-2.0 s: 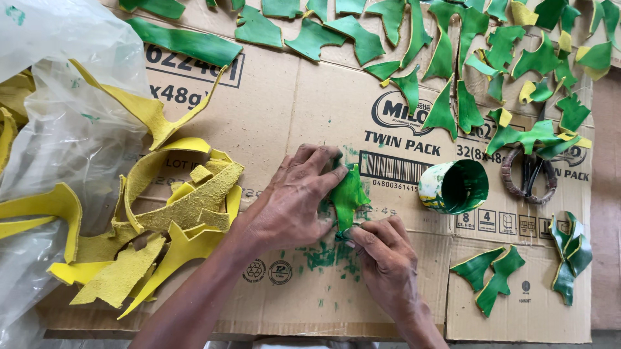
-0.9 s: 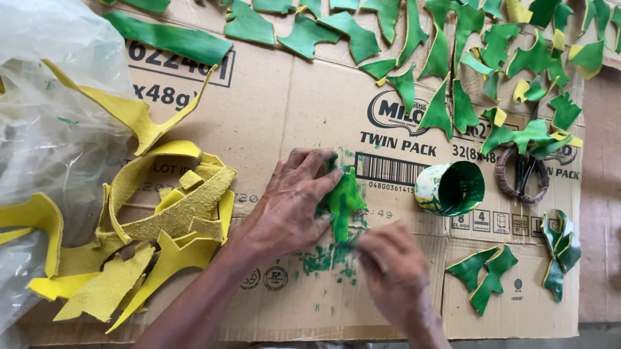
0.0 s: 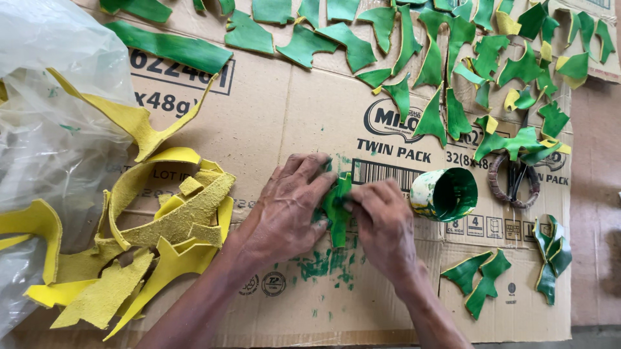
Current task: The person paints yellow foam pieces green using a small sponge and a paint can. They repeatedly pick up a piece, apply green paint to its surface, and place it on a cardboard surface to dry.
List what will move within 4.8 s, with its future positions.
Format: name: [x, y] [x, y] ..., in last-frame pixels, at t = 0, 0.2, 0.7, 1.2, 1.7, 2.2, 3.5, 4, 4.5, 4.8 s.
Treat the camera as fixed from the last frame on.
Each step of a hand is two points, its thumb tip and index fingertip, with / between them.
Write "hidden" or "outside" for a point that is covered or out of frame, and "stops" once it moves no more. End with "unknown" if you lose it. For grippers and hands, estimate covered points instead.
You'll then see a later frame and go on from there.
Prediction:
small green paint sponge: [346, 204] [342, 252] [342, 214] [335, 194] [339, 242] [358, 271] [358, 262] [363, 258] [319, 267] [322, 266]
short jagged foam piece: [337, 207] [339, 203] [335, 199] [335, 204] [340, 201] [348, 197] [344, 70] [333, 59] stops
foam piece with long pointed tail: [171, 264] [171, 264] [171, 264] [171, 264] [171, 264] [171, 264] hidden hidden hidden [183, 266]
left hand: [327, 228]/[334, 172] [326, 229]/[334, 176] [321, 221]/[327, 161] [315, 207]/[328, 167] [316, 217]/[333, 171] [326, 213]/[343, 169] [315, 76]/[379, 15] [338, 158]/[386, 106] [197, 255]/[191, 213] [171, 274]/[168, 241]
right hand: [349, 203]/[350, 195] [345, 249]/[345, 240] [345, 210]/[345, 202] [339, 195]/[338, 185] [352, 243]/[344, 234] [362, 274]/[368, 266] [359, 264]/[370, 256] [362, 259]/[377, 247] [323, 271]/[330, 261] [324, 269]/[333, 258]

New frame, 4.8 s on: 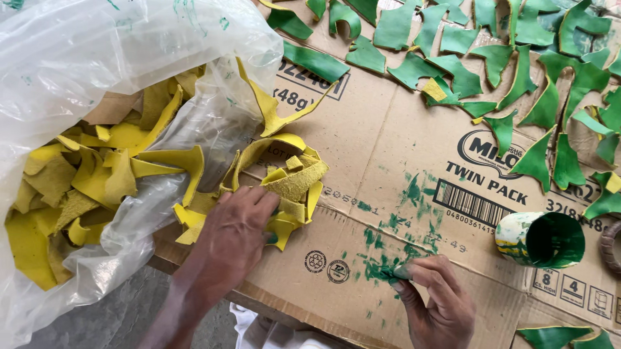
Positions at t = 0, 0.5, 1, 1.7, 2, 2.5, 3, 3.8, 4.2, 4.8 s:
small green paint sponge: [391, 274] [393, 273] [376, 272] [440, 259] [454, 263] [474, 272] [556, 314] [404, 227] [415, 225] [428, 229]
foam piece with long pointed tail: [279, 227] [278, 230] [271, 239] [362, 217] [389, 260] [391, 221] [391, 221] [405, 208] [389, 198] [394, 200]
left hand: [267, 235]/[272, 208] [252, 236]/[262, 228] [275, 244]/[264, 202] [347, 222]/[366, 185] [436, 224]/[431, 167] [411, 155]/[431, 118] [421, 308]/[446, 272] [385, 215]/[392, 203] [382, 215]/[381, 207] [383, 217]/[383, 208]
right hand: [392, 280]/[403, 270] [393, 281]/[404, 270] [378, 278]/[386, 269] [442, 262]/[456, 255] [454, 266]/[467, 260] [477, 273]/[494, 270] [553, 310]/[569, 307] [410, 233]/[414, 223] [420, 224]/[423, 216] [431, 233]/[434, 223]

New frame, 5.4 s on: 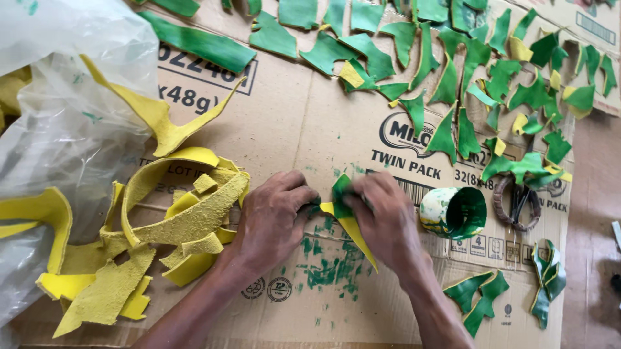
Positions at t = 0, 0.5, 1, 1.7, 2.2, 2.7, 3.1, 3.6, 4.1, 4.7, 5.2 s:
small green paint sponge: [346, 193] [330, 206] [330, 206] [335, 272] [345, 229] [366, 278] [353, 174] [355, 183] [351, 209] [342, 326] [357, 293]
foam piece with long pointed tail: [344, 211] [341, 206] [343, 221] [343, 218] [343, 215] [342, 206] [340, 203] [339, 200] [342, 202] [339, 198] [365, 197]
left hand: [316, 210]/[315, 200] [312, 211]/[313, 202] [310, 209]/[311, 200] [315, 209]/[314, 194] [307, 203]/[312, 193] [308, 200]/[312, 188] [309, 199]/[311, 184] [304, 197]/[309, 184] [305, 197]/[309, 184] [304, 199]/[308, 182] [324, 198]/[331, 148]
right hand: [349, 199]/[352, 190] [338, 212]/[339, 201] [342, 207]/[338, 197] [348, 280]/[343, 270] [345, 228]/[346, 220] [369, 285]/[375, 275] [361, 179]/[359, 167] [361, 188]/[364, 176] [360, 217]/[361, 207] [353, 315]/[349, 312] [355, 296]/[367, 285]

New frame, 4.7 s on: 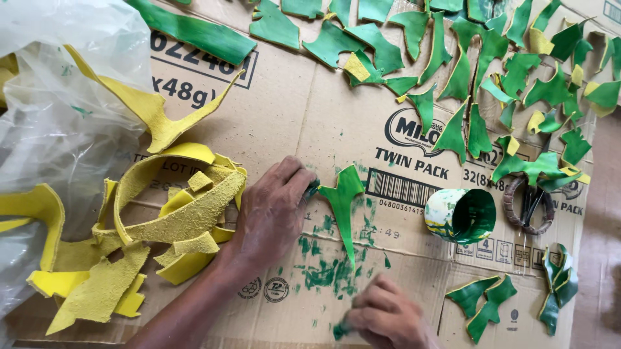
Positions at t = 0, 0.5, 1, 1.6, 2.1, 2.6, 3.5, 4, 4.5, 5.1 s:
small green paint sponge: [341, 331] [356, 297] [371, 289] [374, 280] [383, 283] [352, 276] [350, 278] [403, 279] [391, 310] [405, 315]
foam piece with long pointed tail: [342, 197] [350, 188] [357, 159] [398, 125] [414, 116] [402, 109] stops
forked Y-shaped foam piece: [203, 211] [203, 211] [203, 211] [203, 211] [203, 211] [203, 211] [219, 184] [341, 213] [344, 258] [360, 209]
left hand: [307, 197]/[311, 180] [327, 196]/[336, 145] [355, 176]/[353, 101] [387, 118]/[444, 75] [397, 111]/[433, 85] [244, 222]/[257, 186] [207, 199]/[204, 193] [324, 214]/[342, 181] [371, 204]/[368, 150] [365, 95]/[368, 82]
right hand: [353, 320]/[348, 316] [355, 300]/[367, 289] [371, 294]/[386, 285] [371, 287]/[386, 278] [380, 288]/[397, 277] [356, 280]/[367, 269] [350, 282]/[363, 271] [401, 279]/[422, 271] [393, 317]/[395, 300] [407, 319]/[410, 302]

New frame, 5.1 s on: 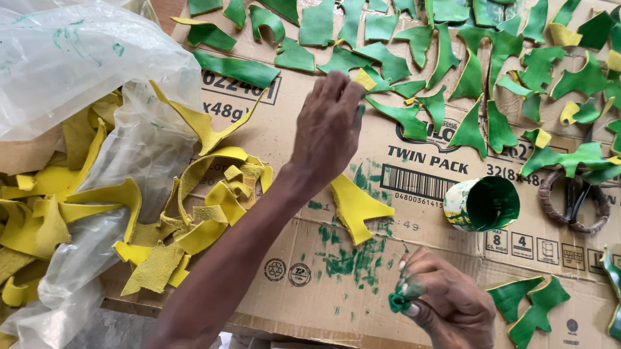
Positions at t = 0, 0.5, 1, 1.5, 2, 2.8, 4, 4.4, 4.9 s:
small green paint sponge: [400, 302] [395, 301] [434, 340] [516, 254] [491, 203] [508, 203] [364, 207] [362, 163] [372, 191]
forked Y-shaped foam piece: [353, 204] [360, 209] [356, 201] [377, 233] [368, 204] [364, 203] [350, 201] stops
left hand: [358, 111]/[357, 100] [369, 217]/[349, 176] [415, 304]/[424, 245] [376, 209]/[382, 191] [349, 248]/[347, 194] [330, 236]/[342, 219] [317, 238]/[332, 221] stops
right hand: [401, 305]/[405, 290] [396, 308]/[403, 293] [443, 344]/[442, 325] [520, 256]/[536, 251] [493, 206]/[489, 198] [518, 211]/[523, 199] [369, 211]/[365, 203] [370, 171]/[370, 161] [375, 200]/[374, 191]

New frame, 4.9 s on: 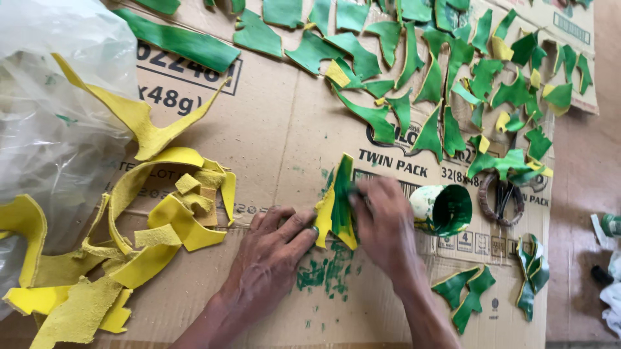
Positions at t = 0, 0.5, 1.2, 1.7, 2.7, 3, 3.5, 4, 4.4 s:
small green paint sponge: [353, 192] [343, 159] [355, 214] [342, 223] [336, 205] [332, 198] [323, 236] [371, 257] [368, 184]
left hand: [305, 249]/[315, 232] [304, 250]/[307, 237] [302, 248]/[312, 219] [303, 251]/[316, 214] [298, 253]/[311, 212] [293, 246]/[307, 211] [287, 237]/[307, 212] [306, 262]/[301, 242] [302, 258]/[306, 239]
right hand: [357, 201]/[357, 193] [346, 165]/[352, 157] [361, 221]/[364, 214] [348, 221]/[347, 217] [340, 205]/[338, 200] [339, 202]/[340, 191] [326, 239]/[325, 233] [375, 263]/[383, 253] [372, 192]/[376, 181]

